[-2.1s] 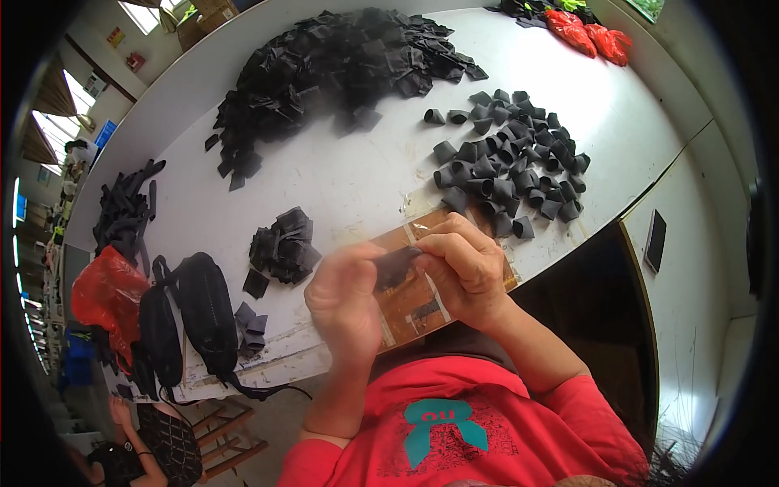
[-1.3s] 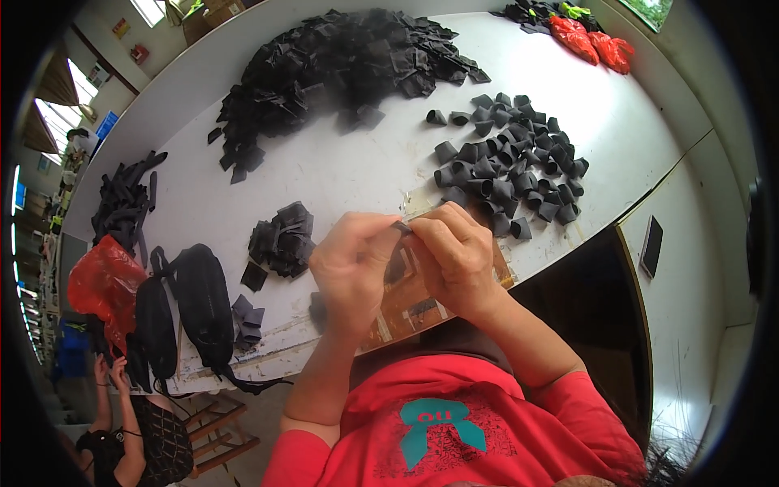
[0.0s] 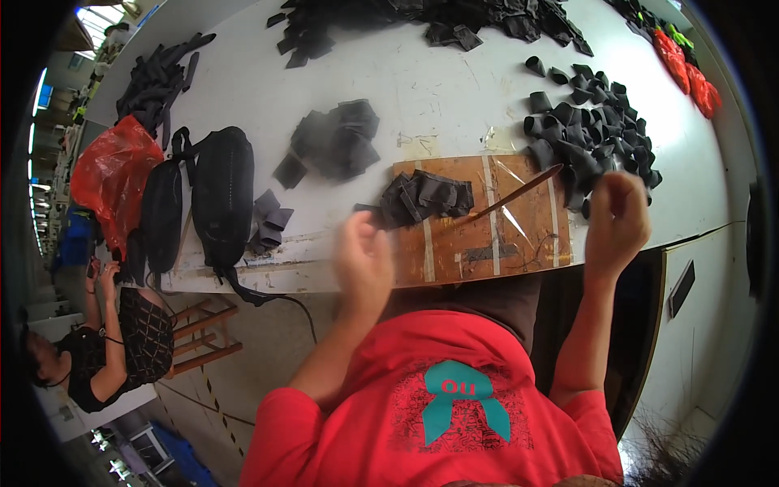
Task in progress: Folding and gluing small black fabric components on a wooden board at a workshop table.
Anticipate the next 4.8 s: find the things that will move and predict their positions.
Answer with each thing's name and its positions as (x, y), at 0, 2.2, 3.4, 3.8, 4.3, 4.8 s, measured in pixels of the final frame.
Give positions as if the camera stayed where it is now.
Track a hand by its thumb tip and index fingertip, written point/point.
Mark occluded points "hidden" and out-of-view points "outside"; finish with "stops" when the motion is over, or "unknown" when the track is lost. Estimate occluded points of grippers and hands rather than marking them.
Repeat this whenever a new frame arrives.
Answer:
small black fabric piece: hidden (463, 254) (524, 179) (511, 181) (545, 172) hidden
left hand: (383, 235)/(368, 218) (453, 260)/(452, 241) (514, 161)/(521, 154) (491, 159)/(493, 148) (452, 177)/(445, 164) (367, 220)/(366, 211)
right hand: (597, 180)/(600, 178) (475, 247)/(476, 248) (518, 203)/(546, 171) (527, 197)/(540, 184) (577, 171)/(574, 169) (473, 253)/(482, 231)

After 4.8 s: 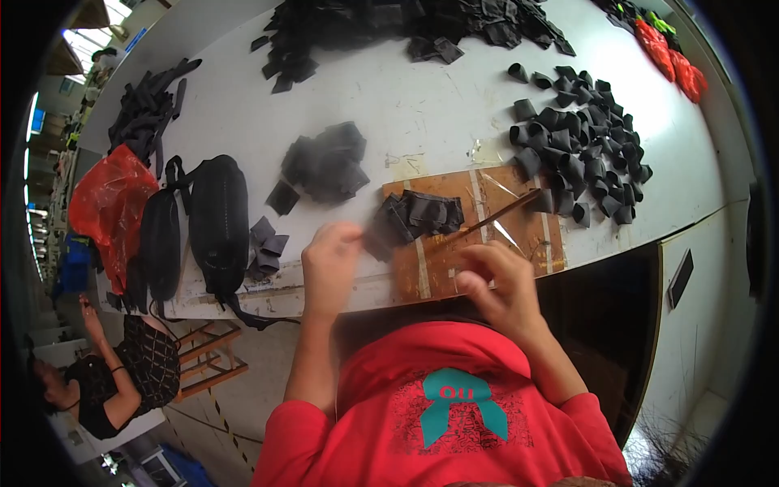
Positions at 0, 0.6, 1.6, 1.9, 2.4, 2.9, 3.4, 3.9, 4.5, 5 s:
small black fabric piece: (379, 240) (444, 263) (457, 263) (473, 266) (503, 213) (517, 206) (513, 197) (491, 203) (514, 160) hidden
left hand: (360, 243)/(358, 235) (426, 259)/(427, 256) (445, 267)/(443, 256) (456, 253)/(456, 243) (469, 197)/(481, 185) (506, 196)/(516, 179) (509, 197)/(512, 172) (457, 193)/(467, 176) (450, 199)/(450, 200) (376, 267)/(375, 266)
right hand: (465, 271)/(472, 248) (459, 273)/(459, 250) (471, 256)/(467, 253) (496, 252)/(484, 274) (518, 173)/(509, 211) (498, 229)/(526, 191) (503, 214)/(520, 194) (502, 216)/(515, 197) (539, 181)/(550, 178) (538, 169)/(542, 164)

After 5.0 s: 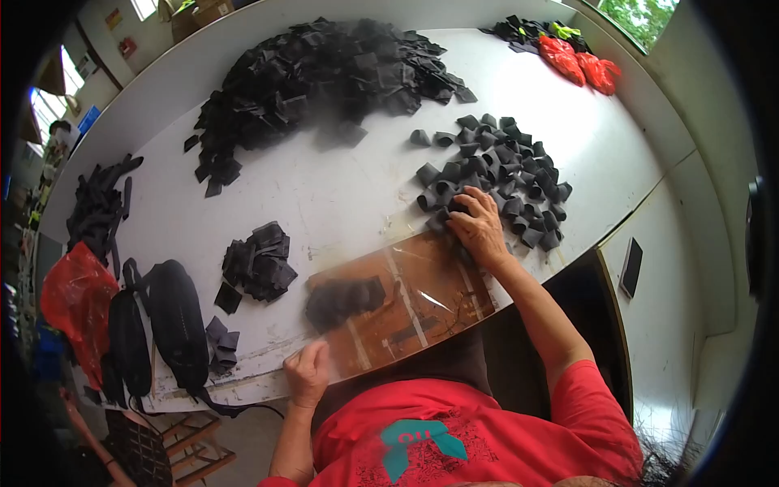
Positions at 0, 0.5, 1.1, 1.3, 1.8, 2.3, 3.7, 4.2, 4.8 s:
small black fabric piece: hidden hidden (343, 300) (347, 316) (349, 308) (360, 323) (385, 285) (395, 287) (381, 289)
heap of cone-shaped black fabric pieces: (495, 179) (501, 161) (509, 165) stops
left hand: (321, 348)/(320, 347) (322, 340)/(320, 336) (328, 295)/(330, 290) (323, 303)/(326, 300) (337, 310)/(340, 311) (360, 329)/(360, 329) (360, 279)/(368, 255) (380, 284)/(375, 267) (356, 287)/(350, 273)
right hand: (451, 225)/(454, 219) (501, 173)/(494, 161) (407, 332)/(404, 324) (361, 330)/(373, 317) (358, 320)/(369, 320) (369, 330)/(368, 323) (396, 255)/(398, 286) (398, 303)/(414, 267) (402, 293)/(409, 285)

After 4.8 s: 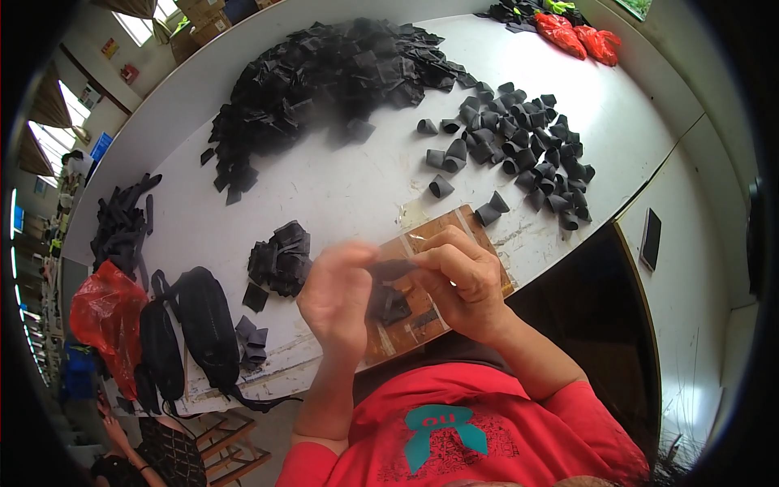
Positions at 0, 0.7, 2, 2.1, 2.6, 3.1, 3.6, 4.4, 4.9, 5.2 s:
small black fabric piece: (392, 269) (440, 197) hidden hidden hidden hidden hidden hidden hidden hidden
small black fabric piece: hidden hidden (411, 338) (399, 340) (401, 337) (398, 343) (400, 357) (408, 356) (410, 367) (403, 361)
left hand: (366, 268)/(361, 256) (367, 292)/(352, 282) (397, 335)/(395, 328) (390, 337)/(386, 332) (385, 330)/(385, 328) (381, 330)/(380, 327) (375, 348)/(375, 343) (389, 337)/(388, 336) (384, 359)/(386, 354) (385, 355)/(386, 351)
right hand: (414, 273)/(418, 264) (453, 201)/(457, 197) (422, 329)/(420, 318) (414, 333)/(414, 321) (399, 323)/(403, 319) (396, 325)/(396, 324) (392, 341)/(390, 346) (405, 332)/(401, 338) (407, 345)/(404, 349) (465, 348)/(467, 347)

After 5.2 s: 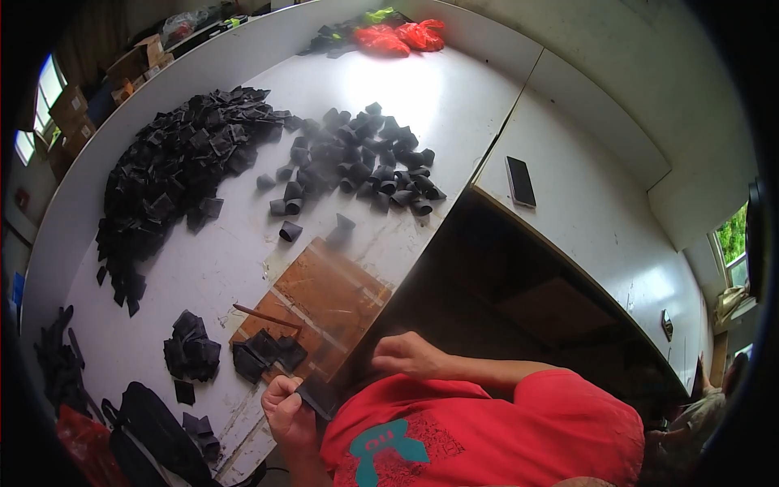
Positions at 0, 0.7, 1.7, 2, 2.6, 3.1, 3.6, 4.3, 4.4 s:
small black fabric piece: (316, 397) (320, 373) (309, 361) (301, 368) (303, 359) (300, 352) (262, 355) (254, 312) (253, 314)
left hand: (297, 398)/(297, 395) (296, 371)/(296, 373) (304, 372)/(300, 368) (311, 376)/(310, 378) (306, 365)/(288, 362) (305, 354)/(295, 345) (260, 357)/(244, 332) (247, 316)/(244, 299) (245, 317)/(240, 301)
right hand: (375, 363)/(378, 361) (476, 396)/(477, 403) (400, 362)/(399, 354) (317, 373)/(313, 365) (328, 360)/(325, 356) (309, 339)/(316, 342) (264, 322)/(283, 336) (267, 324)/(264, 293) (264, 328)/(261, 295)

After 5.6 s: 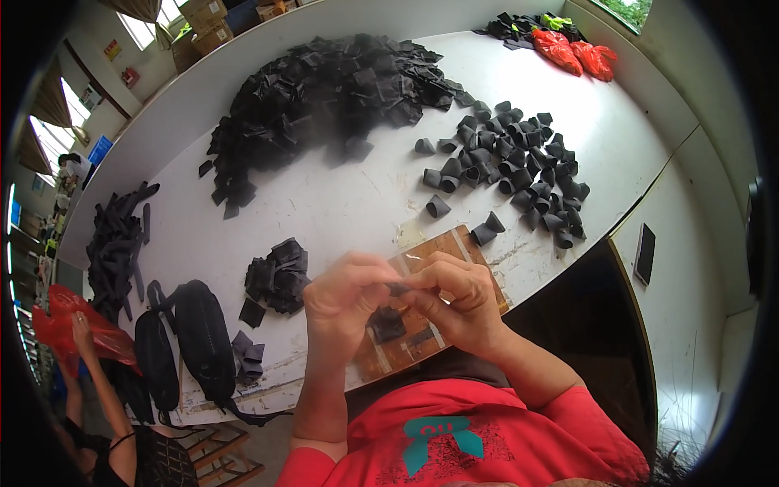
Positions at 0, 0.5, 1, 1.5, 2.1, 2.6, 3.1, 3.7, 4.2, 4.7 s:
small black fabric piece: (397, 289) (529, 297) (391, 282) stops
left hand: (390, 285)/(398, 279) (365, 283)/(362, 275) (341, 292)/(342, 303) (307, 313)/(310, 316) (316, 314)/(316, 317) (318, 314)/(318, 318) (320, 314)/(320, 319) (321, 314)/(321, 316) (326, 310)/(325, 313) (328, 309)/(326, 312)
right hand: (409, 300)/(410, 286) (393, 307)/(403, 298) (459, 331)/(468, 324) unknown

